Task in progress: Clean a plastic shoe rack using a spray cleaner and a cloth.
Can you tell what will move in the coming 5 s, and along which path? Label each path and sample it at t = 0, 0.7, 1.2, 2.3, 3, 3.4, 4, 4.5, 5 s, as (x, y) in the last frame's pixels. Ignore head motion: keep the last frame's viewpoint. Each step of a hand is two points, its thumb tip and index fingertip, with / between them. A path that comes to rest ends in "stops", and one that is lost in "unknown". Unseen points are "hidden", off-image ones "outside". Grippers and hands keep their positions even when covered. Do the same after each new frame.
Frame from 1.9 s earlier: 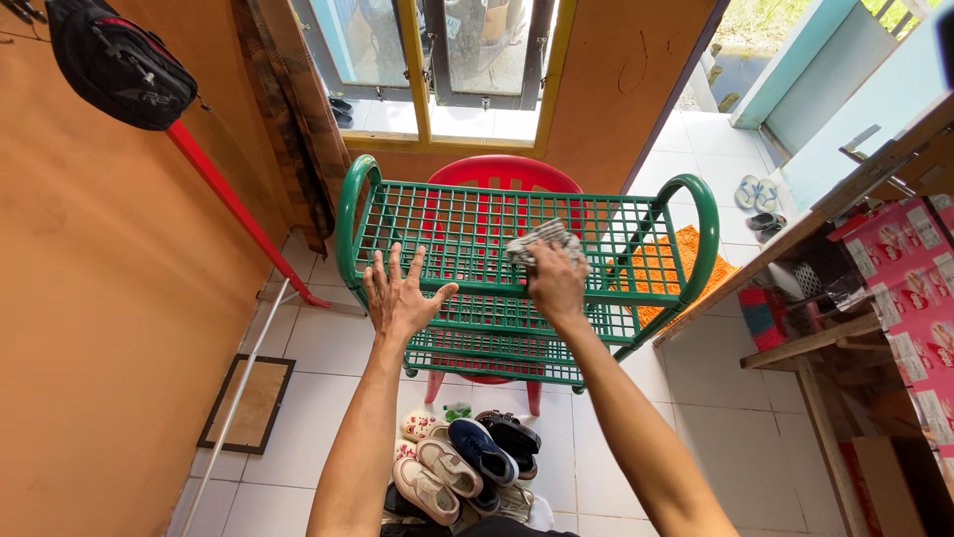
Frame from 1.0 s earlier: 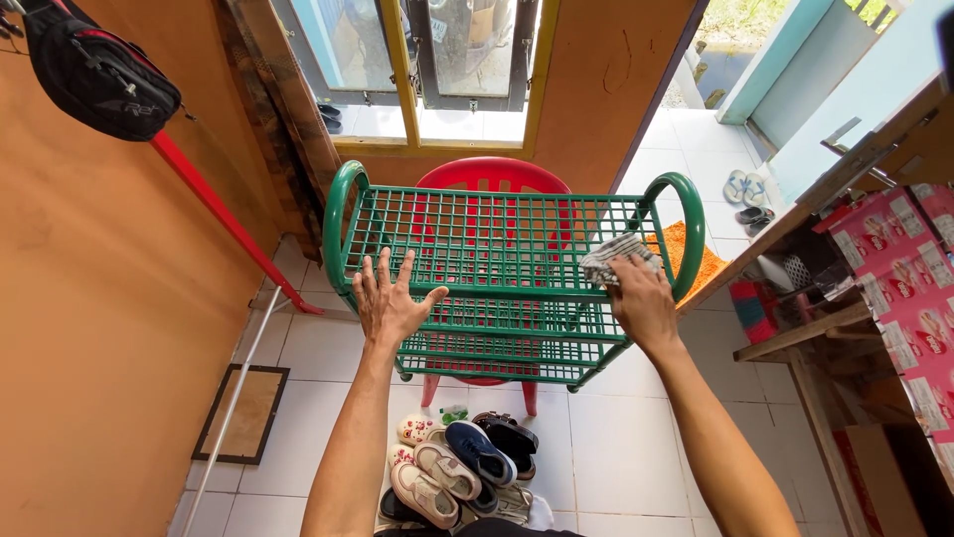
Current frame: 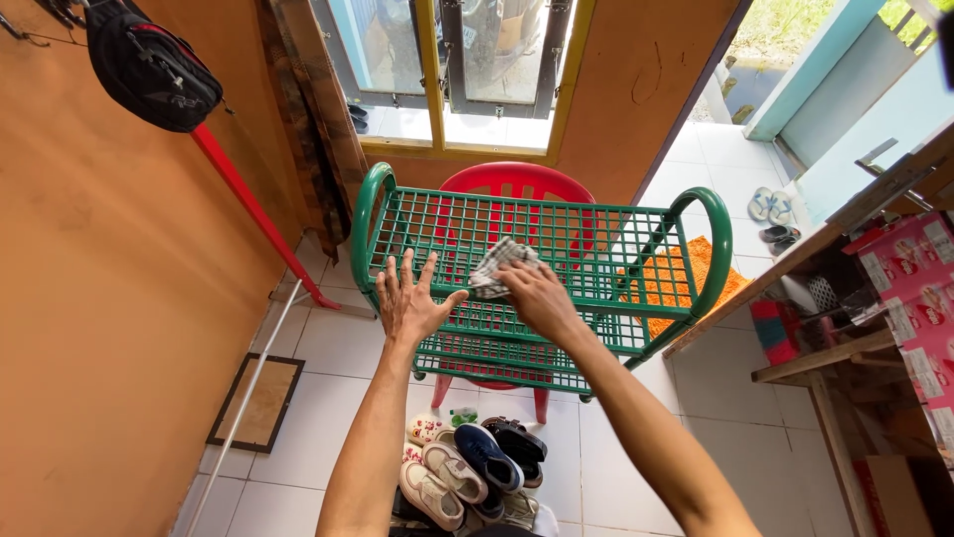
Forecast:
white checkered cloth: (505, 267) (613, 244) (483, 260) (610, 242) (493, 275) (515, 283) (548, 293) (478, 245) (485, 257)
left hand: (467, 295)/(432, 252) (466, 293)/(432, 251) (467, 294)/(432, 252) (464, 295)/(431, 253) (456, 298)/(429, 253) (462, 294)/(428, 254) (525, 303)/(542, 290) (487, 266)/(473, 245) (522, 282)/(511, 248)
right hand: (503, 292)/(496, 273) (606, 256)/(604, 239) (475, 279)/(465, 264) (598, 254)/(600, 238) (484, 291)/(480, 272) (520, 288)/(508, 277) (580, 282)/(550, 274) (623, 280)/(621, 264) (586, 283)/(598, 260)

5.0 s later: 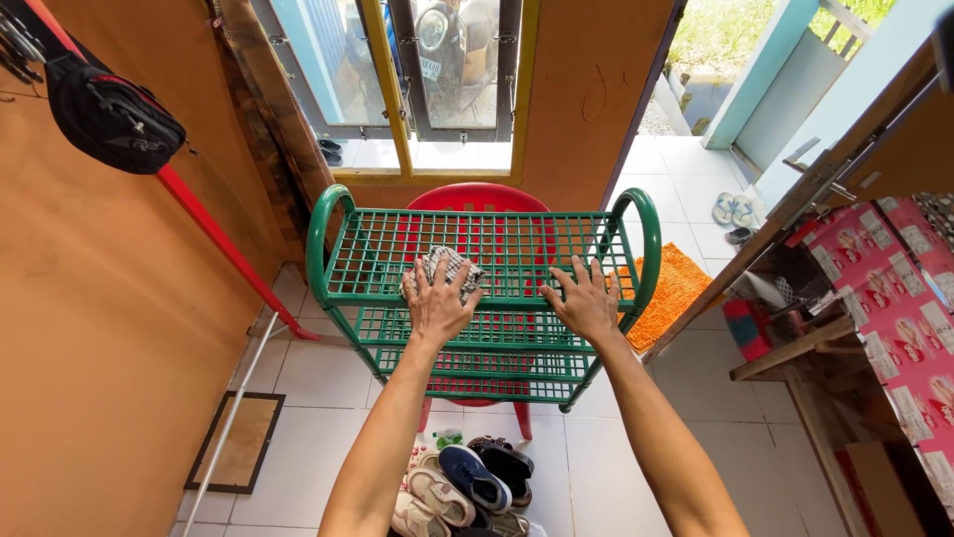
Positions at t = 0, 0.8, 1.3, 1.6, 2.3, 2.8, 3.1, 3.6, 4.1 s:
white checkered cloth: (443, 272) (366, 258) (464, 257) (438, 254) (348, 243) (458, 238) (408, 233) (380, 217) (527, 224)
left hand: (480, 293)/(468, 261) (389, 269)/(377, 249) (494, 277)/(490, 254) (457, 274)/(459, 252) (375, 246)/(361, 225) (471, 252)/(475, 227) (420, 250)/(422, 224) (389, 230)/(391, 211) (529, 237)/(548, 226)

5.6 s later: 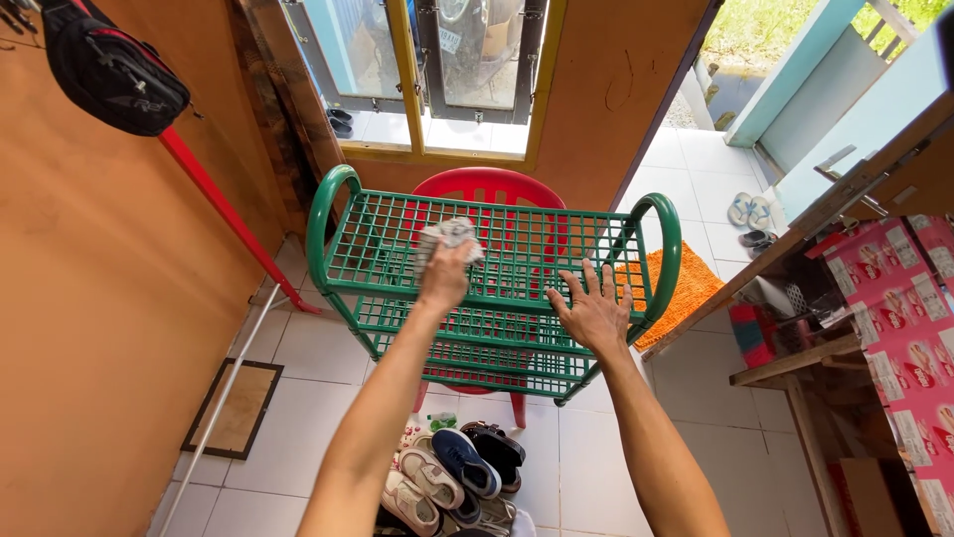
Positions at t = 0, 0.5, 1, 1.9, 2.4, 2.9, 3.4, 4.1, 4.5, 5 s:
white checkered cloth: (449, 243) (472, 255) (382, 243) (514, 269) (400, 251) (385, 254) (507, 282) (518, 286) (540, 300) (594, 279)
left hand: (451, 266)/(470, 241) (471, 277)/(500, 260) (387, 266)/(406, 242) (514, 290)/(539, 273) (402, 277)/(428, 256) (398, 276)/(412, 254) (509, 307)/(530, 286) (501, 278)/(504, 268) (508, 283)/(515, 275) (469, 301)/(438, 253)
right hand: (549, 293)/(563, 271) (548, 293)/(562, 272) (549, 294)/(562, 273) (561, 291)/(569, 264) (559, 291)/(566, 264) (560, 291)/(568, 265) (560, 293)/(567, 266) (555, 283)/(569, 253) (542, 297)/(541, 285) (595, 290)/(597, 257)

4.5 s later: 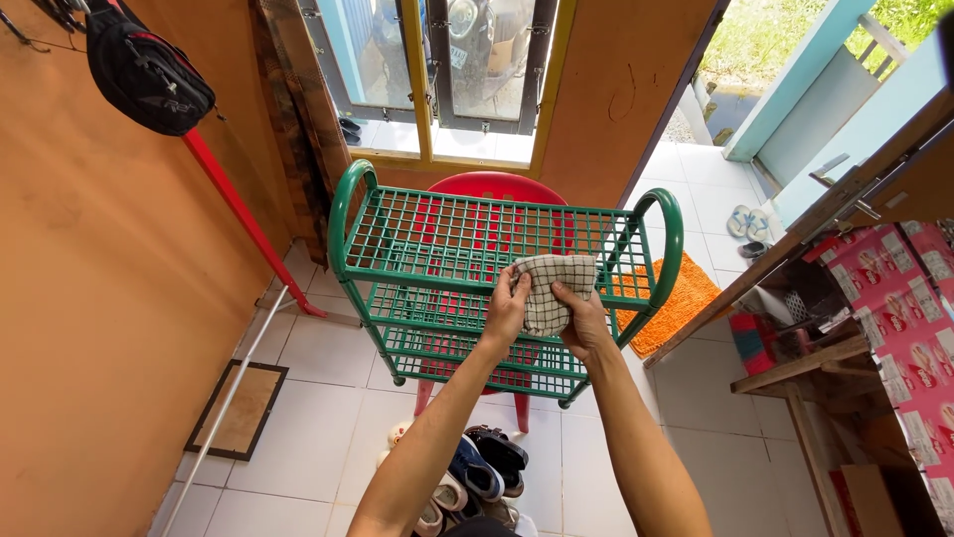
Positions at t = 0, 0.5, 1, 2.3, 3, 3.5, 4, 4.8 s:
white checkered cloth: (552, 289) (602, 271) (528, 274) (713, 230) (671, 280) (681, 253) (679, 206) (648, 190)
left hand: (521, 272)/(527, 266) (482, 291)/(453, 246) (485, 295)/(458, 252) (499, 290)/(469, 245) (524, 286)/(519, 266) (526, 290)/(521, 270) stops
right hand: (554, 284)/(552, 275) (603, 282)/(605, 250) (510, 298)/(519, 264) (712, 250)/(726, 214) (654, 309)/(666, 271) (654, 275)/(672, 248) (665, 224)/(672, 199) (651, 195)/(648, 191)

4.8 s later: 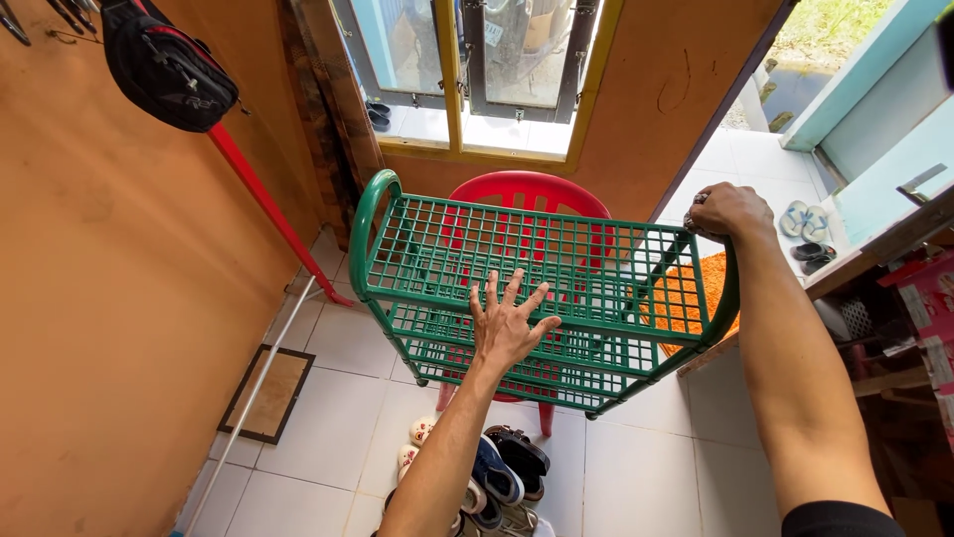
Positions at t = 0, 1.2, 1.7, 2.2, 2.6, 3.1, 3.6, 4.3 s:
white checkered cloth: (698, 207) (705, 215) (734, 256) (709, 329) (726, 291) (715, 225) (693, 220) (722, 235)
right hand: (700, 214)/(697, 208) (701, 219)/(702, 216) (713, 279)/(729, 251) (694, 352)/(710, 323) (708, 310)/(733, 282) (716, 231)/(718, 203) (707, 232)/(694, 223) (715, 260)/(717, 231)

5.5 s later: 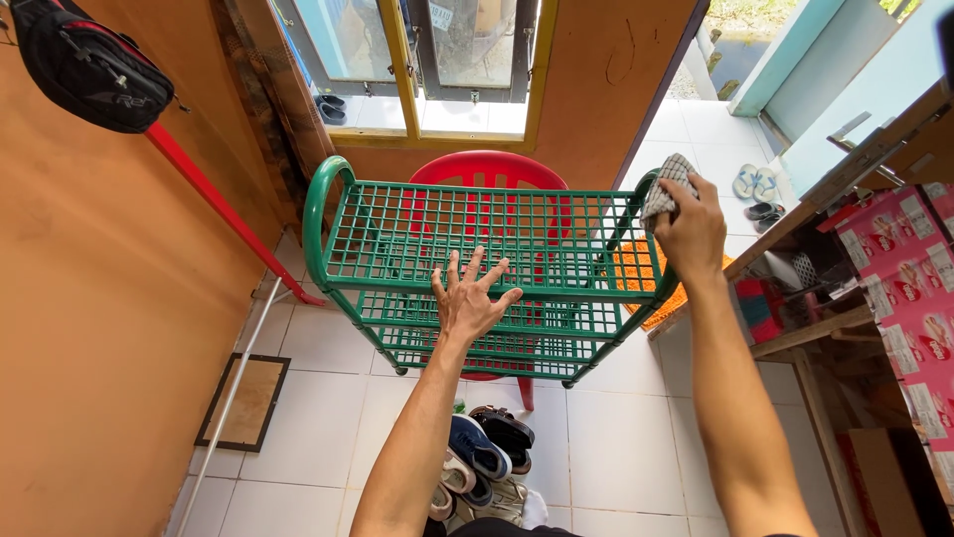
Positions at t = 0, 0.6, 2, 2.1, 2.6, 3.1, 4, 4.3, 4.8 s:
white checkered cloth: (668, 188) (641, 177) (677, 248) (675, 263) (618, 275) (588, 271) (513, 267) (525, 274) (517, 288)
left hand: (521, 294)/(507, 266) (521, 292)/(507, 263) (522, 292)/(506, 262) (522, 293)/(506, 262) (521, 295)/(505, 261) (503, 286)/(476, 244) (461, 263)/(442, 235) (492, 268)/(479, 244) (509, 288)/(475, 259)
right hand: (668, 201)/(668, 176) (652, 180)/(647, 177) (667, 276)/(667, 242) (670, 294)/(668, 259) (620, 296)/(620, 258) (589, 283)/(593, 248) (523, 254)/(512, 232) (549, 264)/(517, 249) (570, 282)/(557, 256)

